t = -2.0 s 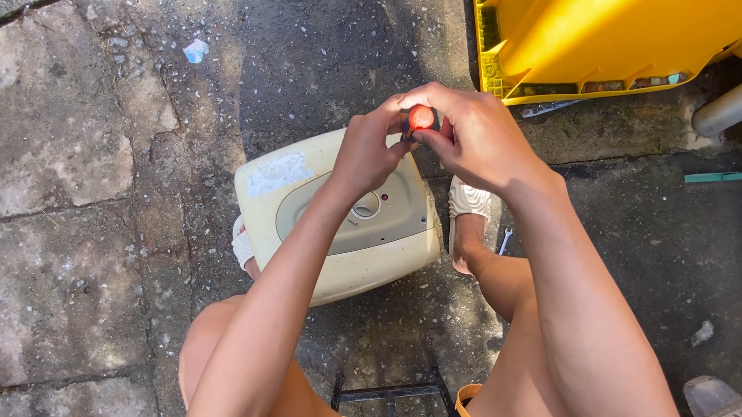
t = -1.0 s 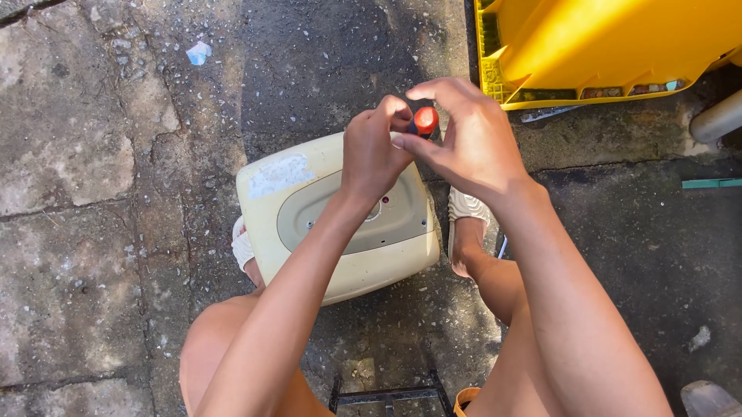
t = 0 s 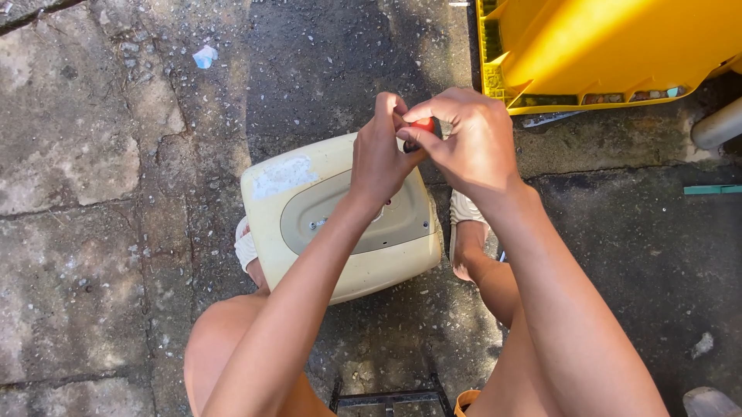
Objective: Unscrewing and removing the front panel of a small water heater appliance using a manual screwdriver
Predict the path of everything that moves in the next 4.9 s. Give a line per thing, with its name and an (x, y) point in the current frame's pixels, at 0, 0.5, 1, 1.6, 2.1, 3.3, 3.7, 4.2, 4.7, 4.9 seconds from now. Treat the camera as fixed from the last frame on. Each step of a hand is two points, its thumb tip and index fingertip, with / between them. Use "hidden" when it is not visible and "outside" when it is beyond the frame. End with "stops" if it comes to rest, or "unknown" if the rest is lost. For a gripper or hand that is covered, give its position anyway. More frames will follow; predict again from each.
left hand: (426, 144)/(405, 116) (421, 144)/(401, 125) (418, 152)/(410, 122) (411, 149)/(419, 126) (404, 149)/(409, 136) (415, 145)/(419, 112) (422, 150)/(417, 127) (416, 150)/(415, 137) (410, 148)/(402, 138) (413, 150)/(410, 141)
right hand: (404, 127)/(405, 119) (407, 127)/(418, 110) (416, 137)/(395, 118) (396, 146)/(400, 106) (394, 144)/(407, 105) (412, 125)/(403, 102) (420, 132)/(404, 107) (425, 141)/(402, 107) (407, 140)/(415, 93) (421, 137)/(405, 95)

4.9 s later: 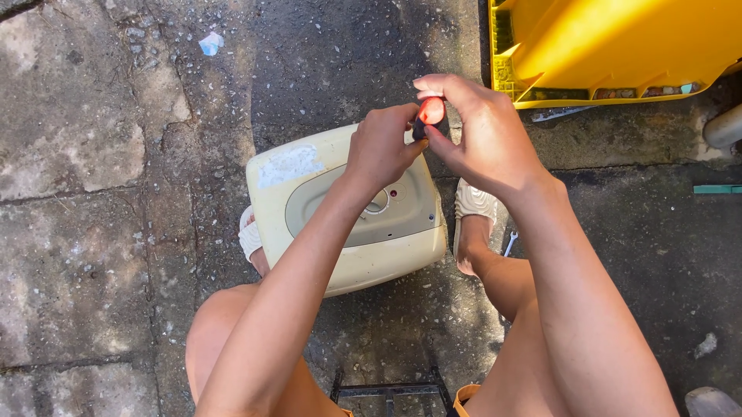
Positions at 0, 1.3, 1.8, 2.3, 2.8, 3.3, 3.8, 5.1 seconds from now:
blue and orange screwdriver: (431, 114) (429, 115) (430, 111) (280, 38) (216, 41) stops
small metal screw: hidden hidden hidden (403, 122) (389, 93) (384, 94) (386, 90) (395, 87)
left hand: (421, 141)/(419, 132) (419, 143)/(420, 126) (423, 134)/(417, 128) (306, 47)/(309, 54) (227, 38)/(256, 43) (231, 43)/(257, 44) (224, 40)/(253, 42) (243, 46)/(256, 39)
right hand: (431, 127)/(416, 83) (427, 131)/(415, 92) (432, 128)/(416, 83) (429, 102)/(428, 97) (385, 105)/(388, 86) (385, 100)/(385, 94) (390, 97)/(390, 91) (395, 93)/(395, 97)

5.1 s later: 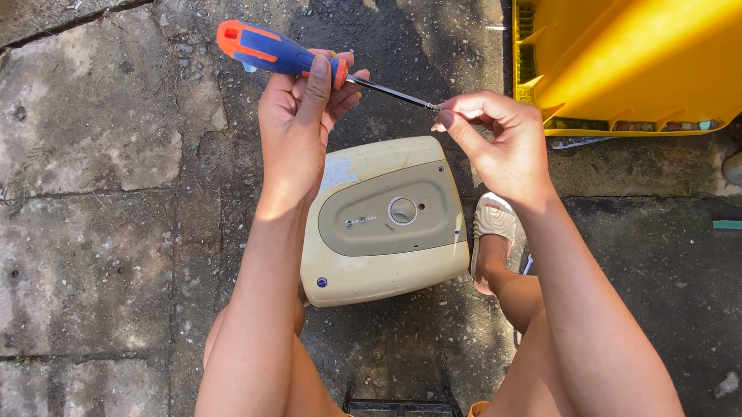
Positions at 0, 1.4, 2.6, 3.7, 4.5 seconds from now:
blue and orange screwdriver: (299, 61) (276, 62) (207, 69) (199, 128) (193, 125)
left hand: (322, 66)/(330, 60) (289, 55)/(298, 68) (218, 57)/(235, 64) (204, 110)/(220, 119) (197, 107)/(215, 112)
right hand: (442, 113)/(442, 117) (436, 115)/(438, 113) (415, 156)/(413, 159) (392, 230)/(390, 219) (390, 223)/(388, 222)

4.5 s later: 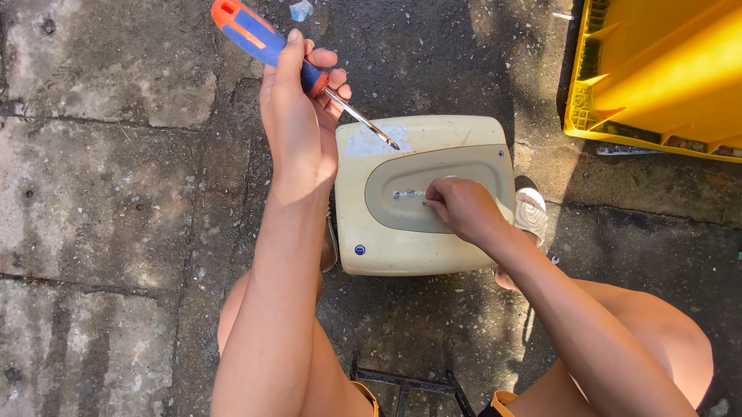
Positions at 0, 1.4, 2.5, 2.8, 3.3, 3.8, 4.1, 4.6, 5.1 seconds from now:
blue and orange screwdriver: (284, 58) (433, 94) (437, 100) (420, 94) (313, 85) (305, 77) (311, 83) (354, 109) (403, 131)
left hand: (295, 37)/(308, 48) (490, 91)/(486, 86) (503, 105)/(493, 89) (486, 99)/(476, 89) (371, 74)/(366, 69) (364, 65)/(364, 63) (367, 75)/(366, 71) (404, 91)/(404, 94) (437, 104)/(448, 113)
right hand: (434, 202)/(432, 201) (496, 107)/(496, 102) (506, 94)/(503, 90) (485, 99)/(481, 94) (413, 195)/(411, 190) (404, 195)/(401, 184) (403, 194)/(405, 194) (443, 123)/(445, 115) (436, 145)/(441, 133)

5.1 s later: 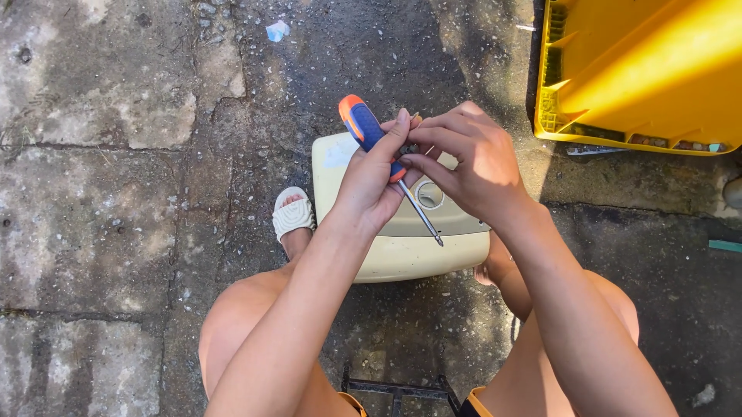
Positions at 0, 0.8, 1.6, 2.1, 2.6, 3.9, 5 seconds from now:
blue and orange screwdriver: (373, 139) (328, 109) (318, 105) (299, 99) (299, 111) (431, 113) (344, 100)
grey front panel with dial: (427, 203) (417, 196) (417, 195) (438, 175) (458, 208) (472, 110) (420, 79)
left hand: (403, 112)/(415, 121) (354, 76)/(367, 79) (344, 72)/(359, 77) (328, 63)/(341, 69) (345, 100)/(349, 93) (486, 135)/(504, 120) (377, 109)/(381, 123)
right hand: (403, 150)/(406, 139) (466, 184)/(471, 198) (457, 179)/(470, 193) (475, 154)/(485, 150) (484, 270)/(490, 272) (518, 198)/(503, 200) (514, 129)/(514, 120)

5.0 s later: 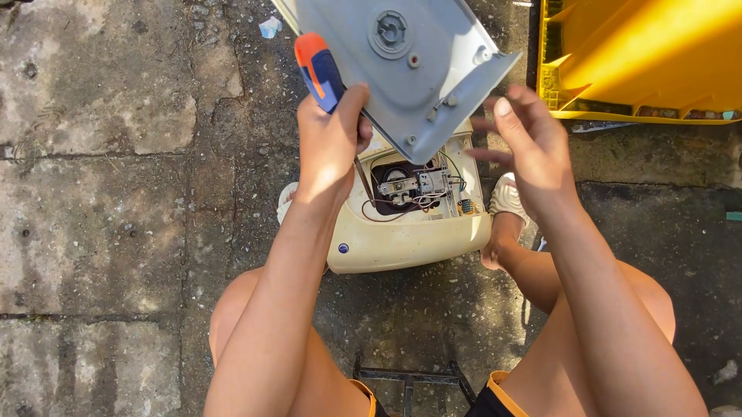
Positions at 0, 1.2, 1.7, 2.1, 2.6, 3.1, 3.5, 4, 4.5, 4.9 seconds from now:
blue and orange screwdriver: (327, 86) (407, 178) (342, 107) (339, 146) (443, 187) (398, 134) (372, 133) (348, 115) (332, 127) (334, 133)
grey front panel with dial: (400, 58) (548, 63) (485, 101) (479, 160) (569, 107) (582, 134) (537, 188) (532, 199) stops
left hand: (361, 93)/(366, 107) (380, 187)/(394, 187) (374, 102)/(377, 111) (378, 154)/(368, 170) (487, 171)/(472, 185) (435, 116)/(432, 125) (396, 113)/(399, 125) (359, 102)/(365, 111) (338, 135)/(340, 108) (347, 145)/(336, 132)
right hand: (500, 102)/(503, 94) (590, 105)/(575, 90) (563, 151)/(552, 135) (595, 130)/(546, 143) (519, 180)/(519, 164) (608, 175)/(603, 161) (568, 214)/(565, 209) (563, 230)/(580, 229) (706, 199)/(689, 181) (429, 225)/(463, 236)

